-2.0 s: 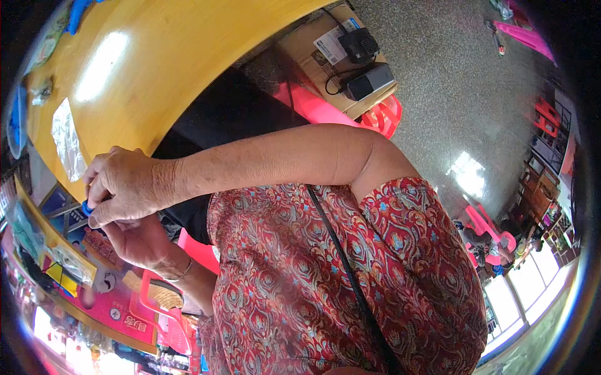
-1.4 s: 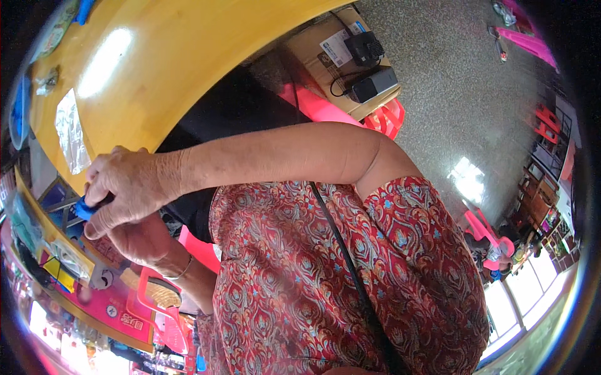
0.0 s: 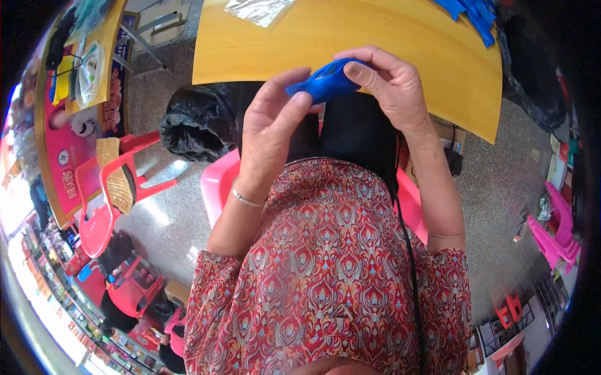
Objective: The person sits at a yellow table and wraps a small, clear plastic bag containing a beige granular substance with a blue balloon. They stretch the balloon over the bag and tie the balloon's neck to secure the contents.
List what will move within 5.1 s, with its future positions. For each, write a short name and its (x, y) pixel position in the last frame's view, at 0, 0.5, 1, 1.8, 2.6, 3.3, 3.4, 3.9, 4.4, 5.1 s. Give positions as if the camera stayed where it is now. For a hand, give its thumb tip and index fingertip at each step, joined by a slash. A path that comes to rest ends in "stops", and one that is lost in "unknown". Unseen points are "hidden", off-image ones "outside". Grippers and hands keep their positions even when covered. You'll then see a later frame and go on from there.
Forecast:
blue fish-shaped balloon pouch: (326, 82) (277, 73) (246, 56) (235, 49) (249, 58) (266, 72) (270, 72) (283, 85) (306, 90) (303, 91)
long black cable: (406, 234) (406, 234) (406, 234) (406, 234) (406, 234) (381, 225) (386, 224) (389, 225) (403, 238) (403, 238)
left hand: (296, 88)/(302, 72) (236, 73)/(251, 59) (209, 60)/(223, 47) (196, 54)/(219, 43) (219, 53)/(233, 43) (237, 65)/(250, 58) (241, 65)/(252, 59) (257, 73)/(266, 68) (282, 74)/(289, 70) (280, 75)/(286, 71)
right hand: (348, 68)/(339, 58) (287, 78)/(295, 65) (262, 77)/(274, 61) (252, 77)/(268, 61) (415, 180)/(412, 164) (393, 159)/(393, 152) (394, 153)/(394, 145) (387, 149)/(387, 135) (432, 178)/(453, 167) (436, 201)/(441, 187)

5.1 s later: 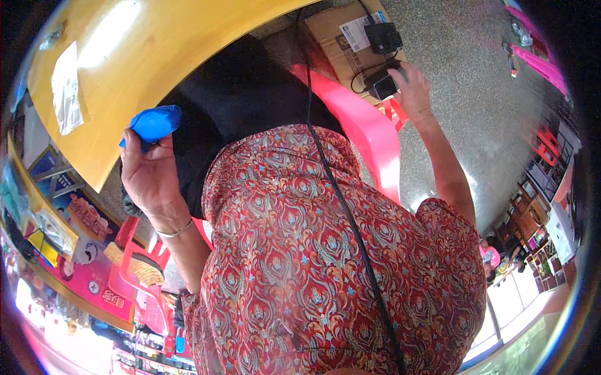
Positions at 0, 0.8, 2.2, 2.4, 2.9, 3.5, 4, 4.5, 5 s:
blue fish-shaped balloon pouch: (154, 125) (151, 126) (176, 129) (163, 124) (148, 155) (151, 148) (148, 143) (140, 125) (146, 126)
left hand: (123, 140)/(127, 128) (119, 144)/(123, 129) (166, 143)/(143, 109) (165, 148)/(151, 104) (136, 167)/(131, 135) (146, 157)/(144, 128) (157, 145)/(143, 123) (144, 139)/(139, 107) (144, 140)/(145, 106)
right hand: (399, 87)/(392, 70) (404, 90)/(401, 71) (212, 133)/(185, 99) (203, 136)/(174, 92) (183, 170)/(175, 156) (186, 164)/(166, 147) (179, 167)/(169, 132) (163, 169)/(144, 126) (164, 144)/(151, 116)

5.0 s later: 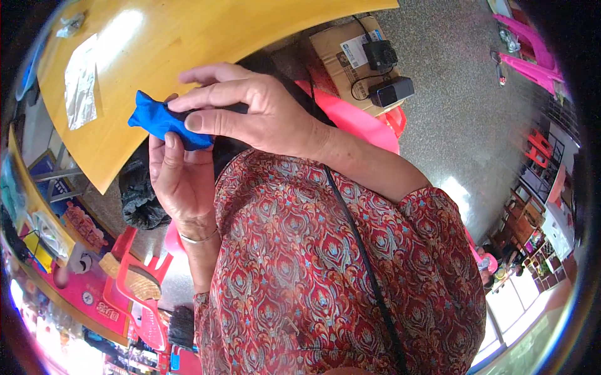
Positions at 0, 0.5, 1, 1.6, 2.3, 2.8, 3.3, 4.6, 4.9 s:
blue fish-shaped balloon pouch: (169, 123) (176, 113) (203, 124) (185, 114) (180, 113) (175, 97) (218, 26) (203, 37) (225, 21)
left hand: (165, 137)/(165, 107) (193, 122)/(185, 92) (174, 130)/(216, 106) (182, 133)/(187, 111) (158, 133)/(164, 115) (149, 132)/(160, 108) (155, 134)/(157, 117) (138, 129)/(148, 112) (137, 140)/(143, 124)
right hand: (190, 139)/(178, 112) (204, 135)/(189, 109) (200, 91)/(180, 73) (186, 103)/(184, 91) (185, 97)/(183, 88) (185, 64)/(184, 63) (222, 12)/(230, 8) (183, 31)/(183, 33) (215, 7)/(218, 1)

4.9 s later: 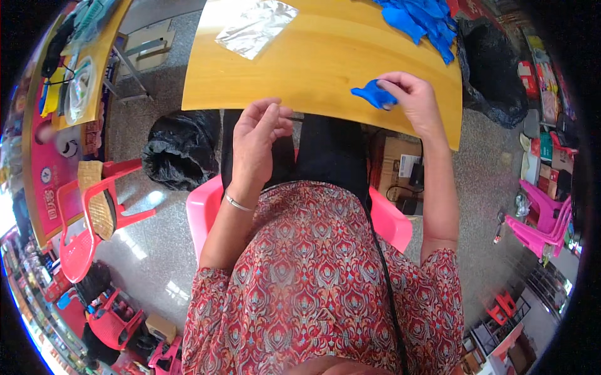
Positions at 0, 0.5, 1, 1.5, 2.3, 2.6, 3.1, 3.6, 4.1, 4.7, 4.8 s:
blue fish-shaped balloon pouch: (376, 95) (378, 100) (346, 112) (334, 116) (328, 109) (322, 104) (329, 100) (328, 99) (340, 98) (439, 0) outside
left hand: (273, 105)/(279, 101) (346, 123)/(333, 83) (341, 114)/(341, 96) (324, 104)/(333, 101) (333, 111)/(329, 92) (330, 104)/(318, 80) (334, 105)/(329, 88) (319, 93)/(323, 83) (317, 87)/(319, 82) (292, 80)/(299, 79) (293, 82)/(300, 80)
right hand: (380, 83)/(381, 79) (395, 81)/(388, 78) (372, 109)/(371, 85) (347, 131)/(349, 114) (344, 127)/(346, 111) (335, 129)/(332, 105) (345, 121)/(341, 98) (348, 112)/(350, 95) (346, 108)/(347, 96) (450, 3)/(448, 4) outside

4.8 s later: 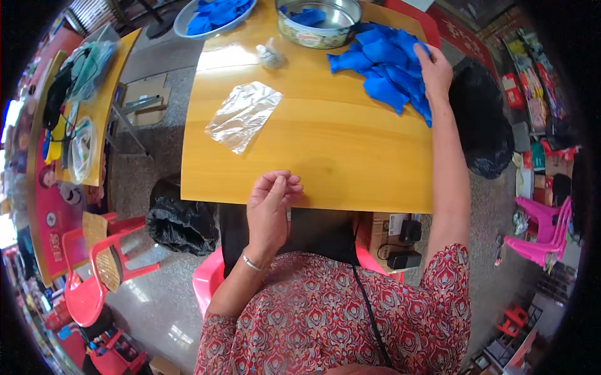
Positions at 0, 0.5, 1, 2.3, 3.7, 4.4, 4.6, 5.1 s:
blue fish-shaped balloon pouch: (410, 47) (396, 40) hidden hidden hidden hidden hidden hidden
small clear bag of beige granules: (270, 55) (270, 55) (284, 77) (298, 170) (312, 183) (305, 167) (306, 167) (287, 158)
left hand: (279, 177)/(286, 174) (289, 181)/(293, 176) (267, 171)/(263, 157) (295, 184)/(291, 160) (295, 179)/(297, 176) (287, 169)/(289, 159) (296, 173)/(300, 160) (275, 165)/(273, 151)
right hand: (415, 49)/(422, 47) (302, 58)/(306, 45) (294, 71)/(294, 71) (322, 149)/(320, 145) (329, 157)/(329, 148) (326, 142)/(320, 137) (329, 145)/(323, 135) (318, 172)/(316, 154)

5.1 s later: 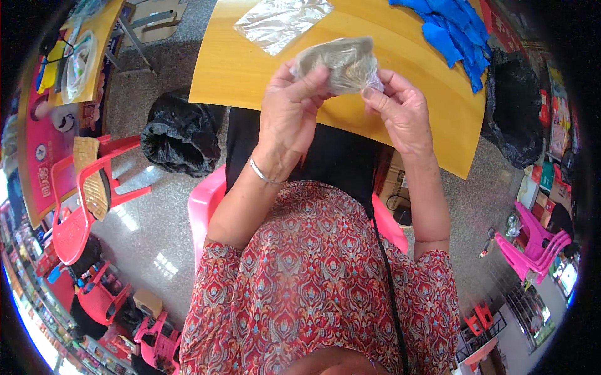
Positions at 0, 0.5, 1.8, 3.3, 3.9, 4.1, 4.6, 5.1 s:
small clear bag of beige granules: (338, 67) (366, 71) (350, 66) (397, 60) (369, 74) (371, 76) (366, 92) (363, 89)
left hand: (323, 70)/(320, 56) (309, 77)/(306, 69) (315, 45)/(333, 36) (359, 64)/(370, 61) (361, 86)/(361, 67) (357, 96)/(356, 78) (358, 108)/(355, 79) (347, 97)/(350, 86)
right hand: (368, 92)/(366, 74) (409, 78)/(396, 56) (376, 64)/(378, 48) (430, 73)/(425, 68) (387, 54)/(382, 45) (396, 56)/(390, 48) (381, 59)/(372, 55) (385, 59)/(378, 52)

